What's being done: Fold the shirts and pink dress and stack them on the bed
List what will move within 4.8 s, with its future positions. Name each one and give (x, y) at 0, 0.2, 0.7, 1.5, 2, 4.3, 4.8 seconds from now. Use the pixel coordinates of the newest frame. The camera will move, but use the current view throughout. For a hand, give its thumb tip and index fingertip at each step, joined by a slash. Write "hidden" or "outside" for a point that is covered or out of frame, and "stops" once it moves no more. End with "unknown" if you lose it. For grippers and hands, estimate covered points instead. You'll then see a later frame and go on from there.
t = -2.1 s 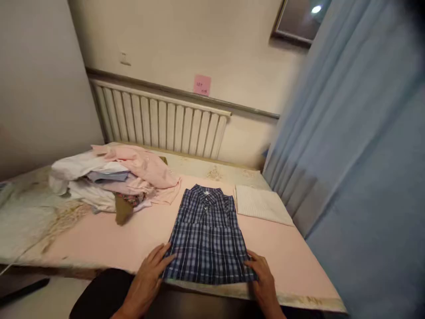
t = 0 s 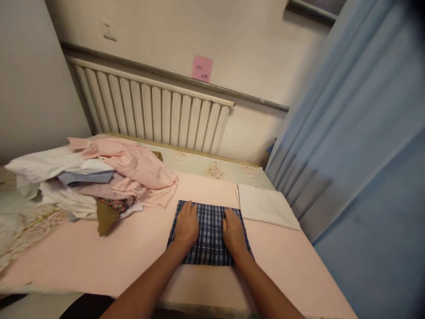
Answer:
left hand: (194, 216)/(196, 207) (206, 233)/(208, 222) (186, 237)/(184, 223) (204, 238)/(205, 225) (203, 238)/(203, 224) (182, 224)/(178, 232) (191, 220)/(190, 217)
right hand: (226, 221)/(225, 211) (209, 237)/(207, 225) (229, 243)/(231, 230) (221, 248)/(216, 235) (216, 245)/(216, 231) (243, 237)/(244, 244) (241, 226)/(237, 221)

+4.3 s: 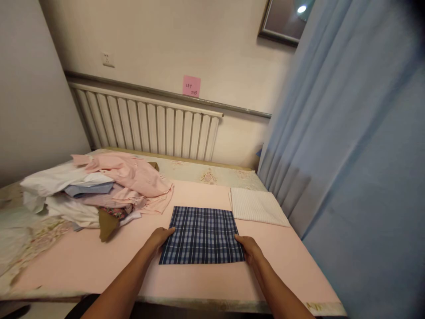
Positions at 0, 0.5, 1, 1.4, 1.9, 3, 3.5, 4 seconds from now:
blue plaid shirt: (203, 235) (202, 233) (247, 201) (258, 197) (257, 203) stops
left hand: (177, 226)/(173, 235) (184, 221)/(184, 220) (227, 192)/(227, 188) (240, 189)/(242, 184) (241, 195)/(242, 191) (251, 193)/(252, 186) (252, 196)/(251, 190) (243, 199)/(238, 193)
right hand: (233, 235)/(234, 241) (231, 224)/(228, 221) (271, 195)/(268, 191) (280, 195)/(278, 191) (278, 201)/(276, 198) (261, 192)/(259, 186) (254, 196)/(253, 191) (267, 200)/(268, 197)

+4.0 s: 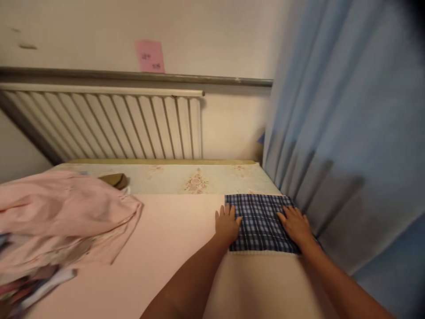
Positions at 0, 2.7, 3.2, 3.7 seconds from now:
left hand: (241, 217)/(234, 206) (107, 306)/(115, 296) (106, 308)/(111, 299) (98, 305)/(103, 297)

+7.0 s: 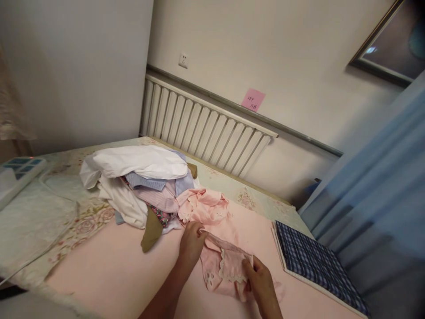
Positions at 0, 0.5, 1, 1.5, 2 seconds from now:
pink buttoned dress: (221, 241) (226, 245) (284, 262) (381, 230) (423, 219)
left hand: (202, 232)/(204, 230) (206, 247)/(211, 248) (267, 209)/(269, 215) unknown
right hand: (245, 259)/(245, 271) (259, 273)/(257, 283) (348, 237)/(332, 235) unknown

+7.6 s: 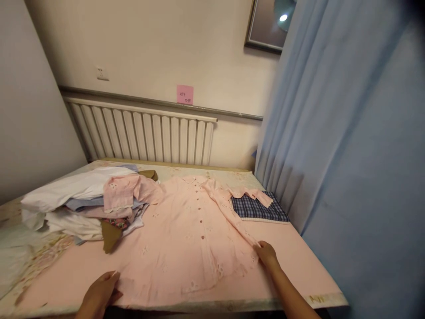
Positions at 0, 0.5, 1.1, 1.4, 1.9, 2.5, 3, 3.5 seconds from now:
right hand: (256, 245)/(256, 250) (271, 256)/(270, 261) (271, 259)/(271, 252) (228, 261)/(227, 247) stops

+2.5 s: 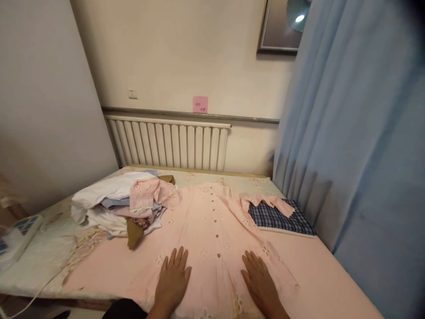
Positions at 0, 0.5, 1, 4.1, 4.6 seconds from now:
pink buttoned dress: (207, 245) (207, 245) (207, 245) (205, 220) (207, 223)
left hand: (189, 266)/(188, 250) (190, 266)/(188, 250) (190, 265)/(188, 249) (200, 245)/(201, 235) (199, 243)/(201, 233)
right hand: (244, 271)/(243, 257) (245, 270)/(243, 256) (246, 269)/(243, 256) (247, 205)/(248, 207) (257, 202)/(258, 204)

